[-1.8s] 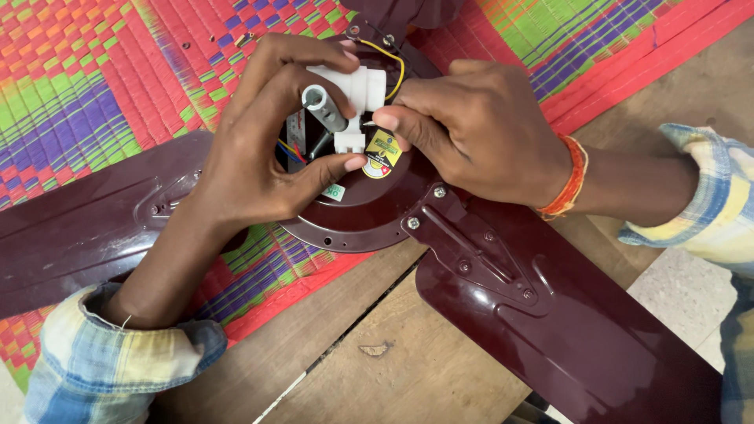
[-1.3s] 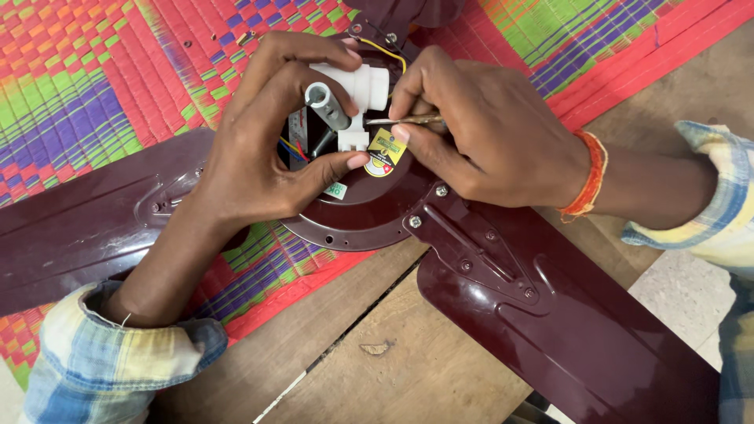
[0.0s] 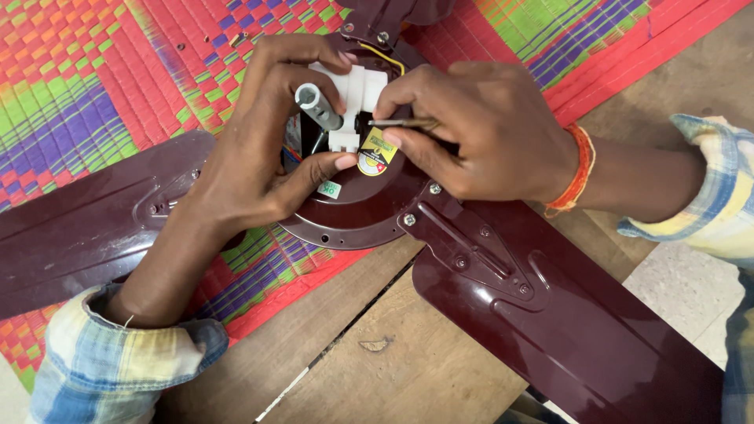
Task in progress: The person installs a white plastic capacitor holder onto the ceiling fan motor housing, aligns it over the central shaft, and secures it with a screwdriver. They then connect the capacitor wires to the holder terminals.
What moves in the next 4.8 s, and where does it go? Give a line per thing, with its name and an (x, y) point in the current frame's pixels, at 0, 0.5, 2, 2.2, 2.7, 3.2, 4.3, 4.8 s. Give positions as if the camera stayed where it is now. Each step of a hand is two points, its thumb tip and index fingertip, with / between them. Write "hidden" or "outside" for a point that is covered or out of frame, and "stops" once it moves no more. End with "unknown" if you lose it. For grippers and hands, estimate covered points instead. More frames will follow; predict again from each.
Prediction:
white plastic capacitor holder: (351, 97) (354, 97) (338, 97) stops
small screwdriver: (417, 122) (379, 125) (388, 124) (386, 125) (393, 116) (400, 122) (384, 111) (388, 113)
left hand: (364, 165)/(332, 101) (370, 169)/(337, 95) (383, 159)/(331, 61) (385, 163)/(322, 54) (372, 160)/(340, 70) (372, 159)/(342, 71) (373, 156)/(340, 75) (372, 155)/(338, 78)
right hand: (381, 140)/(392, 109) (371, 126)/(361, 117) (395, 91)/(366, 107) (393, 101)/(368, 114) (380, 101)/(374, 106) (372, 117)/(374, 114) (420, 90)/(410, 97) (423, 94)/(407, 112)

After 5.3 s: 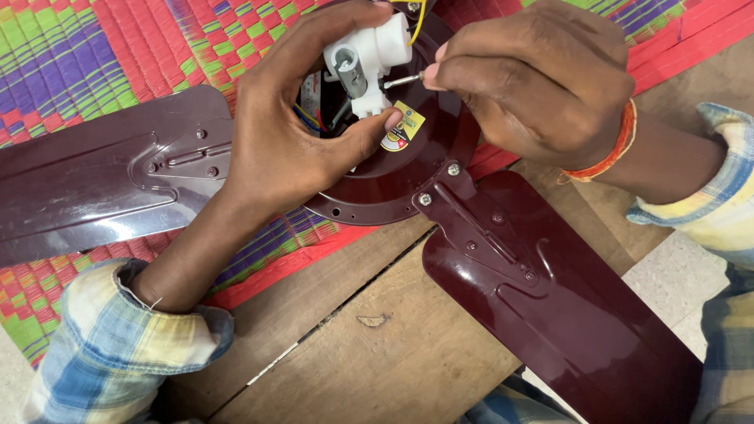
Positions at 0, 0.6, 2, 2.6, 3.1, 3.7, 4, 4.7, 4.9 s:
small screwdriver: (418, 77) (414, 74) (434, 72) (398, 78) (395, 78) (403, 82) (390, 82) (399, 80) (431, 75)
left hand: (397, 119)/(375, 26) (403, 122)/(377, 28) (392, 119)/(373, 31) (390, 115)/(369, 35) (391, 113)/(368, 36) (392, 125)/(371, 39) (393, 118)/(366, 38) (386, 117)/(359, 42) (387, 117)/(360, 40)
right hand: (455, 56)/(447, 73) (458, 57)/(449, 63) (425, 86)/(432, 61) (426, 71)/(434, 67) (412, 79)/(431, 70) (400, 63)/(434, 119) (400, 83)/(422, 110) (406, 68)/(443, 88) (416, 84)/(437, 68)

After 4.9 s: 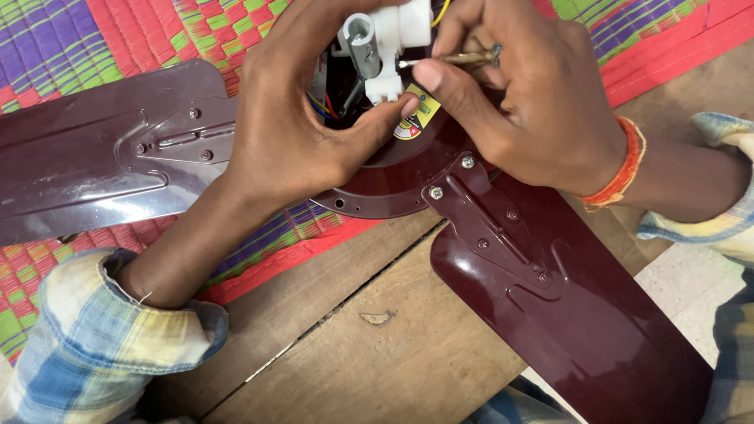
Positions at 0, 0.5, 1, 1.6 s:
right hand: (436, 68)/(459, 52) (442, 52)/(466, 57) (441, 47)/(460, 84) (451, 85)/(464, 55)

